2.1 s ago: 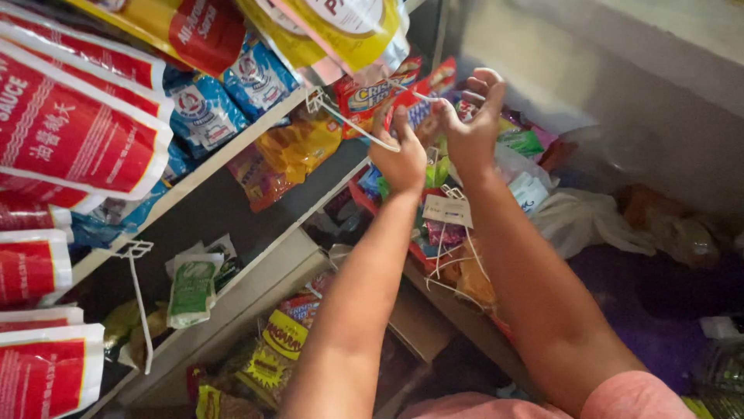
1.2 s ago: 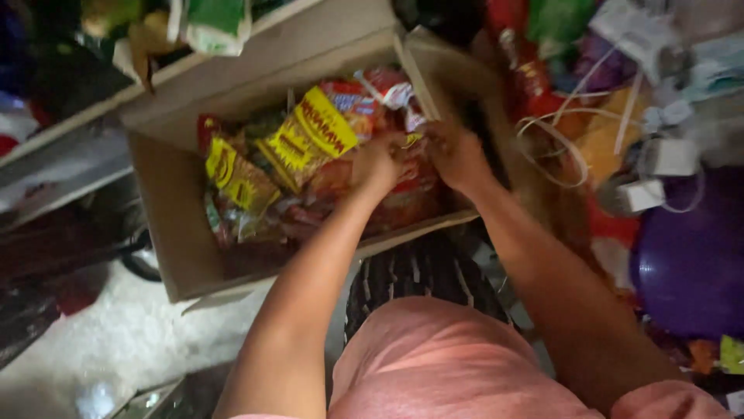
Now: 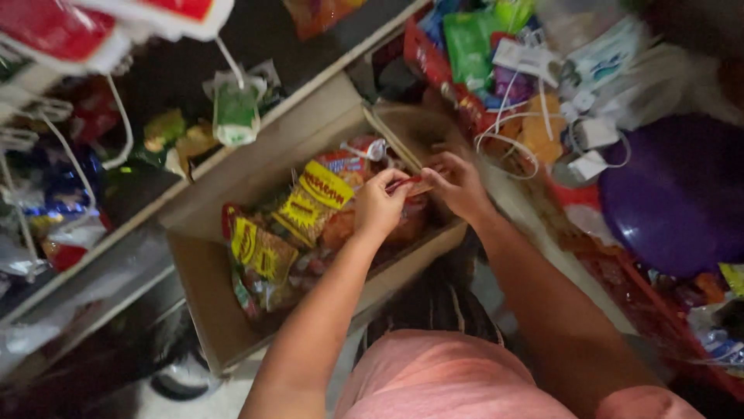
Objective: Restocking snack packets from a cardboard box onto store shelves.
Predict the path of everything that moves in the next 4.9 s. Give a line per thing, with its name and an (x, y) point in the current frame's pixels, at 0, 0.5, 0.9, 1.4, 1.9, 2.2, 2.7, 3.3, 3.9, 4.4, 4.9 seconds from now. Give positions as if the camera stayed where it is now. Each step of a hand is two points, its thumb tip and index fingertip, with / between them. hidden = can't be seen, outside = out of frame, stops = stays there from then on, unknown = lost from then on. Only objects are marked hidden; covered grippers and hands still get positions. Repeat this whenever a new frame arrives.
red Crispy Fry packet: (409, 193) (560, 90) outside outside outside outside hidden hidden hidden outside outside
red Crispy Fry packet: hidden hidden hidden hidden hidden hidden hidden (398, 197) (428, 158) (542, 57) outside
left hand: (410, 183)/(407, 181) (511, 67)/(512, 57) outside outside outside outside (403, 90)/(401, 81) (376, 194)/(373, 187) (431, 148)/(429, 149) (554, 46)/(550, 24) outside
right hand: (424, 171)/(424, 167) (527, 64)/(539, 49) outside outside outside outside (465, 80)/(465, 56) (407, 189)/(398, 172) (443, 145)/(481, 105) (567, 33)/(610, 25) outside

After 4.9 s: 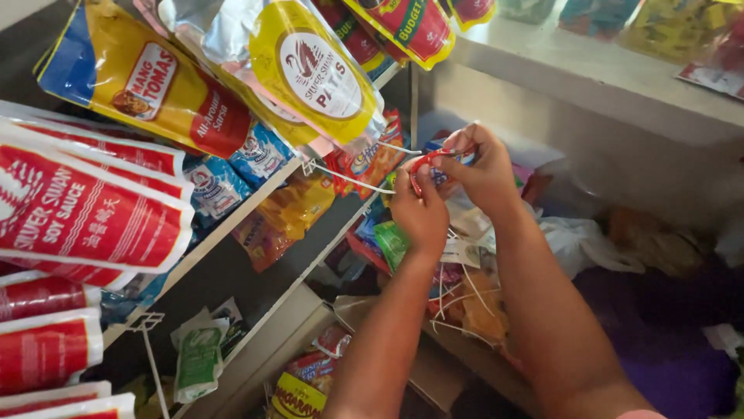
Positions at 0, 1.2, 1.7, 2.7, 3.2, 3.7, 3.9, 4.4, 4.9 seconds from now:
red Crispy Fry packet: (439, 172) (429, 158) (428, 158) hidden hidden hidden hidden (365, 141) (365, 141)
red Crispy Fry packet: hidden hidden hidden hidden outside (342, 366) (346, 332) (405, 247) (436, 167)
left hand: (423, 165)/(424, 161) (413, 151)/(411, 146) (414, 151)/(413, 146) (348, 297)/(347, 289) outside (337, 364)/(331, 366) (333, 328)/(332, 329) (396, 238)/(392, 225) (417, 158)/(420, 148)
right hand: (436, 163)/(460, 153) (430, 146)/(449, 138) (429, 147)/(447, 135) (371, 277)/(365, 266) (360, 402)/(356, 387) (347, 355)/(347, 314) (355, 317)/(373, 261) (412, 218)/(427, 217) (428, 155)/(441, 142)

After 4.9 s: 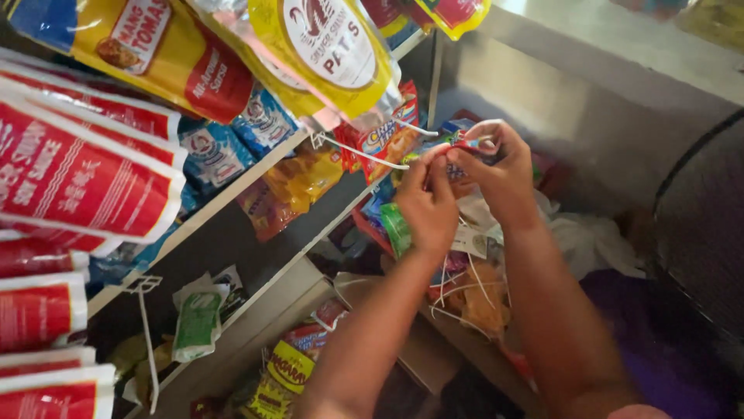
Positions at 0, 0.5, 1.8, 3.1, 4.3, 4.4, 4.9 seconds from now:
red Crispy Fry packet: (460, 166) (450, 159) hidden hidden (391, 147) stops
red Crispy Fry packet: hidden hidden hidden (339, 375) (464, 183) (463, 170) (459, 151)
left hand: (441, 155)/(445, 145) (428, 148)/(428, 135) (363, 207)/(358, 197) (329, 378)/(327, 374) (451, 178)/(449, 172) (444, 167)/(443, 161) (433, 142)/(432, 139)
right hand: (453, 153)/(469, 140) (443, 143)/(438, 140) (395, 199)/(389, 189) (343, 371)/(340, 360) (468, 169)/(478, 162) (460, 159)/(473, 144) (450, 136)/(467, 129)

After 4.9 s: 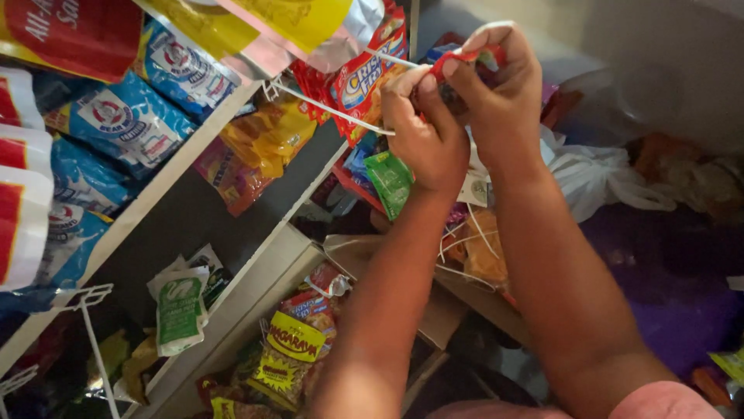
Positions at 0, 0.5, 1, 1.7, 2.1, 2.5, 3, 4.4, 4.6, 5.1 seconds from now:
red Crispy Fry packet: (460, 81) (424, 88) hidden hidden hidden hidden hidden hidden hidden (348, 78)
red Crispy Fry packet: hidden hidden hidden (321, 337) (321, 337) (321, 337) (321, 337) (330, 347) (323, 344) (383, 298)
small red and white sachet: hidden hidden hidden hidden (328, 383) (330, 381) (334, 363) hidden hidden hidden
left hand: (425, 73)/(423, 69) (390, 75)/(385, 67) (349, 160)/(343, 152) (326, 372)/(322, 349) (314, 402)/(314, 387) (317, 398)/(316, 392) (325, 358)/(326, 360) (346, 384)/(348, 371) (349, 404)/(346, 389) (352, 295)/(354, 274)
right hand: (446, 62)/(470, 50) (431, 75)/(439, 47) (389, 160)/(403, 149) (336, 367)/(336, 358) (345, 394)/(344, 382) (357, 385)/(352, 378) (338, 365)/(334, 354) (352, 306)/(331, 323) (354, 303)/(336, 301) (405, 266)/(394, 254)

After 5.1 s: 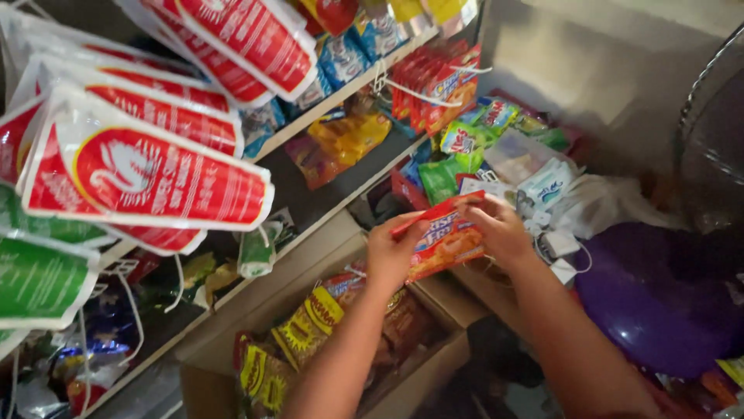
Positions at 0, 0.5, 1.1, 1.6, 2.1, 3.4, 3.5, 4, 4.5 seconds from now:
red Crispy Fry packet: (444, 237) (497, 146) (490, 100) (486, 101) (439, 101) hidden hidden hidden (430, 91)
red Crispy Fry packet: (346, 286) (346, 286) (346, 286) (346, 286) (346, 286) (333, 280) (339, 278) (381, 304) (415, 251)
left hand: (427, 224)/(427, 215) (488, 140)/(485, 135) (468, 91)/(471, 85) (466, 93)/(465, 89) (419, 99)/(411, 97) (346, 298)/(343, 289) (349, 295)/(344, 287) (398, 334)/(393, 324) (401, 239)/(400, 233)
right hand: (463, 214)/(456, 207) (494, 129)/(493, 119) (482, 81)/(483, 77) (482, 82)/(482, 79) (452, 113)/(461, 89) (370, 322)/(370, 311) (371, 312)/(373, 304) (397, 296)/(391, 296) (439, 233)/(432, 224)

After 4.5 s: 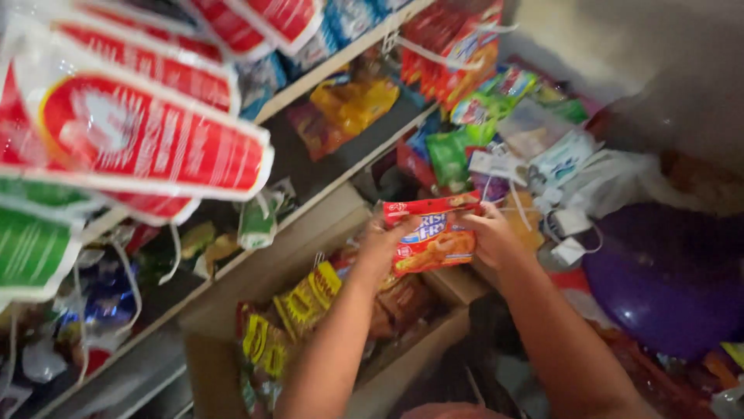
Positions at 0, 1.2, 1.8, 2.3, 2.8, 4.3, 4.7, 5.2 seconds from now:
red Crispy Fry packet: (432, 235) (513, 63) (452, 60) hidden hidden (475, 57) stops
red Crispy Fry packet: (348, 248) (348, 248) (348, 248) (348, 248) (344, 262) (450, 195) (516, 111) (525, 51)
left hand: (417, 219)/(416, 212) (475, 63)/(476, 80) (431, 89)/(423, 84) (362, 253)/(356, 250) (353, 292)/(342, 276) (427, 180)/(428, 176) (500, 117)/(498, 116) (494, 65)/(490, 64)
right hand: (457, 215)/(450, 205) (513, 39)/(513, 43) (460, 100)/(456, 61) (380, 237)/(376, 231) (377, 311)/(373, 305) (468, 197)/(463, 185) (531, 89)/(533, 93) (526, 38)/(532, 43)

